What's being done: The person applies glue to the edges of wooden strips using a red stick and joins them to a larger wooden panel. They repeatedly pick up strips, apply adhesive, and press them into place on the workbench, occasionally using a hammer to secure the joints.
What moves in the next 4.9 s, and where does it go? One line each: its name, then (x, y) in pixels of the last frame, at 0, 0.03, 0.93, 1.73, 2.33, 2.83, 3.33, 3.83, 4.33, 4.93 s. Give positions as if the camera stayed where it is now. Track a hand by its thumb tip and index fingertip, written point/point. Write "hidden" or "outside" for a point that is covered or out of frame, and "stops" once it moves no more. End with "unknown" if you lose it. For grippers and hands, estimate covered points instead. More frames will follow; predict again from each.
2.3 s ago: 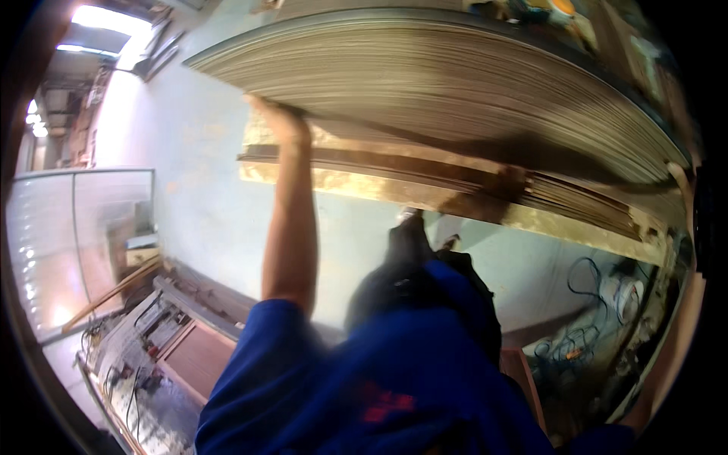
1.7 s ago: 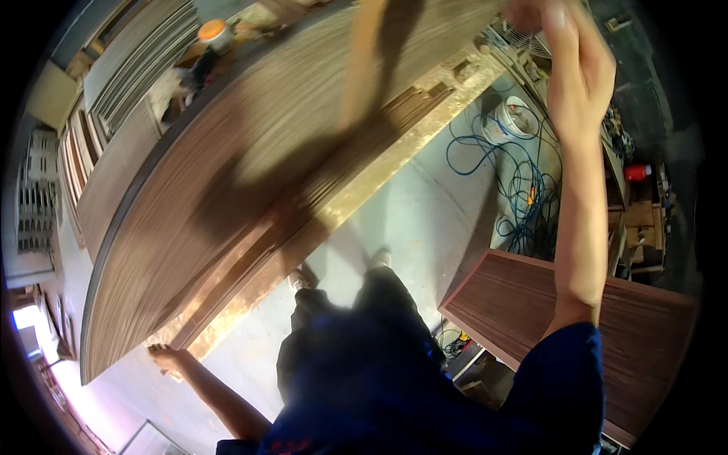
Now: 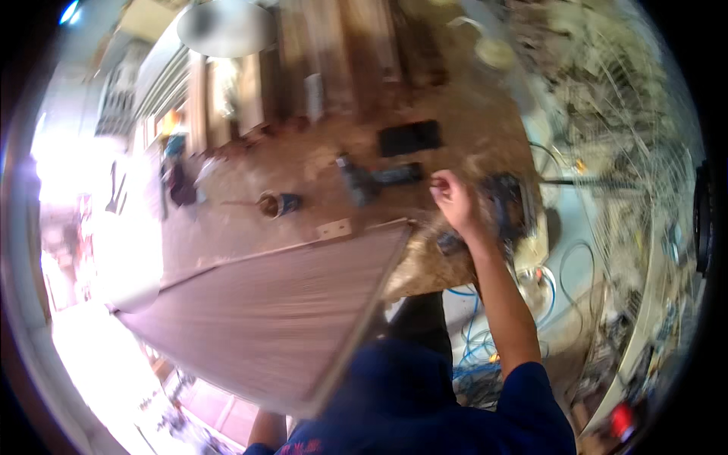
large wood-grain panel: (279, 318) (286, 318) (223, 264) stops
blue glue cup: (279, 205) (279, 205) (361, 151) (310, 363) (248, 348) (257, 353) (261, 348) (260, 336) (260, 326) (269, 331)
red glue stick: (239, 202) (239, 202) (330, 105) (274, 362) (219, 352) (227, 353) (196, 368) (205, 362) (238, 345) (240, 317)
left hand: (308, 347)/(304, 342) (309, 346)/(305, 341) (316, 337)/(309, 331) (286, 291)/(287, 281) (268, 351)/(261, 333) (281, 357)/(271, 337) (287, 346)/(269, 325) (288, 335)/(271, 319) (288, 324)/(269, 311) (290, 333)/(278, 320)
right hand: (433, 187)/(435, 176) (432, 184)/(433, 173) (387, 158)/(389, 123) (324, 366)/(335, 346) (284, 276)/(269, 259) (246, 357)/(237, 335) (254, 357)/(246, 354) (264, 350)/(265, 344) (295, 326)/(298, 323) (296, 289)/(303, 290)

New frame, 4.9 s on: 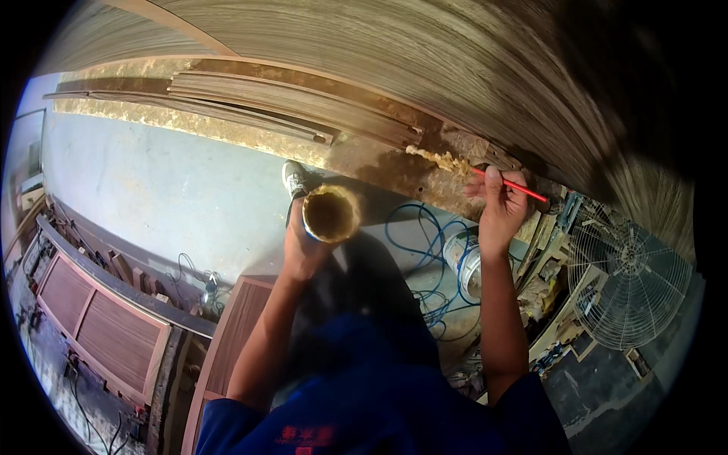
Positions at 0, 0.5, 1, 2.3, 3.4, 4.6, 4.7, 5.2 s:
blue glue cup: (330, 215) (321, 220) (329, 226) (343, 232) (360, 207) (331, 217) (330, 218) (343, 217)
red glue stick: (480, 173) (462, 160) (473, 169) (474, 179) (465, 213) (454, 149) (454, 146) (475, 160)
left hand: (345, 228)/(323, 197) (337, 234)/(317, 203) (343, 241)/(325, 208) (355, 248)/(339, 213) (371, 223)/(346, 189) (342, 231)/(323, 203) (343, 232)/(324, 203) (351, 234)/(335, 205)
right hand: (495, 170)/(491, 177) (448, 161)/(448, 159) (468, 161)/(467, 170) (482, 175)/(484, 183) (466, 214)/(464, 215) (449, 147)/(451, 147) (450, 143)/(451, 144) (483, 156)/(484, 166)

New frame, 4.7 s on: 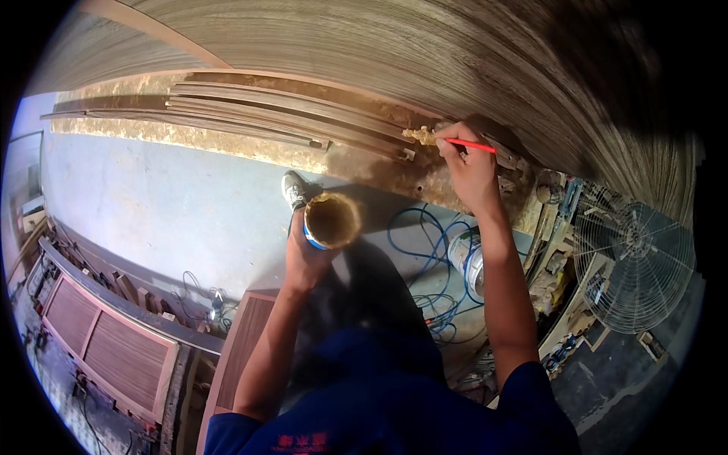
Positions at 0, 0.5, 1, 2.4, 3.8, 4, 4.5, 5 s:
blue glue cup: (331, 222) (347, 220) (356, 220) (360, 201) (364, 222) (208, 188) (126, 92) (130, 94)
red glue stick: (448, 140) (474, 154) (482, 160) (485, 155) (404, 241) (161, 197) (102, 74) (103, 76)
left hand: (344, 235)/(324, 208) (353, 236)/(335, 208) (358, 235)/(341, 206) (365, 218)/(346, 189) (375, 237)/(354, 200) (258, 189)/(239, 163) (153, 104)/(140, 87) (138, 134)/(125, 117)
right hand: (444, 138)/(445, 138) (478, 149)/(480, 159) (482, 153)/(484, 163) (486, 155)/(485, 157) (399, 244)/(400, 230) (425, 218)/(431, 204) (415, 235)/(423, 227) (452, 211)/(460, 203)

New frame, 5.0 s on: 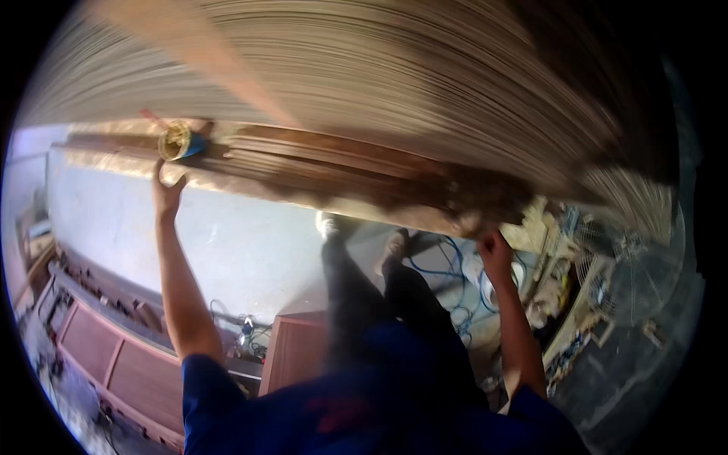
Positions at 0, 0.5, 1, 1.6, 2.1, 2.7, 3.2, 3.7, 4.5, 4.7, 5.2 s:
large wood-grain panel: (353, 63) (353, 63) (353, 63) (353, 63) (353, 63) (353, 63) (404, 110) (362, 76) (412, 83) stops
grooved wooden strip: (341, 154) (341, 154) (341, 154) (344, 154) (421, 231) (635, 248) (614, 184) (604, 182) (604, 185) (602, 193) (602, 192)
grooved wooden strip: (336, 174) (336, 174) (432, 209) (587, 267) stops
left hand: (185, 177)/(168, 158) (365, 297)/(354, 284) (422, 199)/(421, 198) (397, 252)/(397, 248) (459, 236)/(455, 222) (592, 271)/(600, 256) (649, 230)/(656, 210) (652, 222)/(657, 214) (658, 242)/(669, 229) stops
right hand: (477, 243)/(483, 237) (436, 210)/(443, 196) (480, 236)/(487, 222) (439, 194)/(442, 180) (521, 293)/(525, 275) (653, 307)/(660, 287) (639, 227)/(640, 208) (634, 225)/(637, 209) (564, 201)/(564, 195) stops

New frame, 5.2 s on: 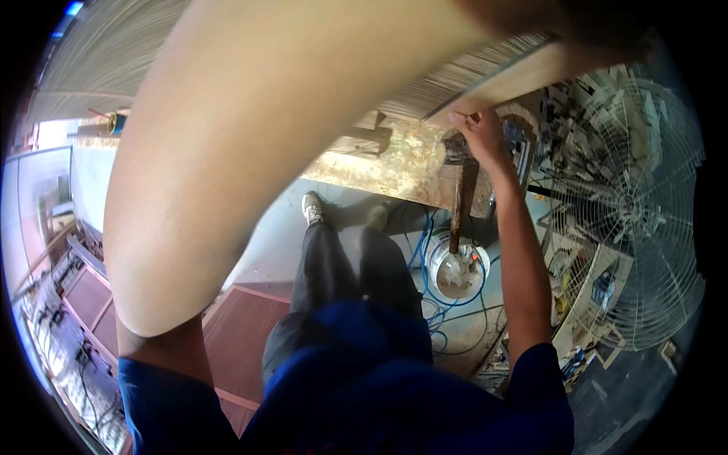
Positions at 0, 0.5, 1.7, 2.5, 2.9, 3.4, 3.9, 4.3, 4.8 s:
grooved wooden strip: (251, 139) (251, 139) (251, 139) (222, 134) (206, 151) (70, 237) (34, 257) (21, 183) (47, 102)
wooden-handled hammer: (464, 171) (460, 151) (469, 178) (331, 222) (375, 194) (193, 177) (119, 195) (103, 175) (90, 174)
left hand: (615, 65)/(624, 18) (625, 76)/(634, 27) unknown
right hand: (449, 119)/(459, 107) (452, 166)/(458, 167) (448, 189)/(454, 181) (334, 263)/(343, 255) (374, 240)/(383, 227) (210, 193)/(212, 183) (125, 199)/(125, 191) (104, 184)/(107, 178) (85, 188)/(87, 186)

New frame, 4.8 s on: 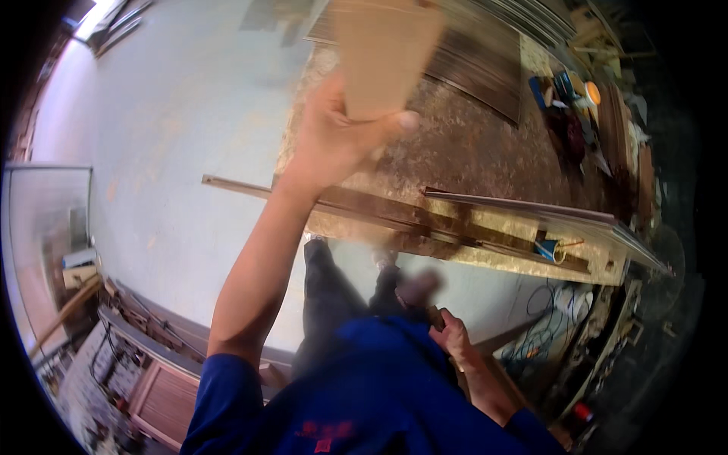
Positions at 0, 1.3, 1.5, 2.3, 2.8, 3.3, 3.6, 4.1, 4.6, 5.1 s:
grooved wooden strip: (381, 68) (555, 206) (561, 207) (488, 201) (521, 226) (531, 219) (539, 203) (561, 227) (553, 192) (531, 189)
wooden-handled hammer: (425, 299) (376, 310) (372, 305) (328, 193) (345, 177) (337, 185) (315, 182) (347, 177) (379, 181) (384, 189)
left hand: (414, 123)/(398, 94) (529, 194)/(530, 146) (529, 192)/(537, 138) (474, 144)/(490, 98) (484, 162)/(534, 150) (475, 162)/(511, 130) (508, 164)/(497, 109) (527, 195)/(529, 174) (514, 194)/(518, 159) (494, 193)/(489, 148)
right hand: (432, 326)/(439, 321) (366, 344)/(374, 340) (361, 338)/(368, 337) (310, 233)/(325, 218) (346, 207)/(363, 199) (356, 195)/(380, 191) (331, 203)/(336, 199) (350, 197)/(352, 195) (353, 199)/(360, 188) (365, 221)/(378, 207)

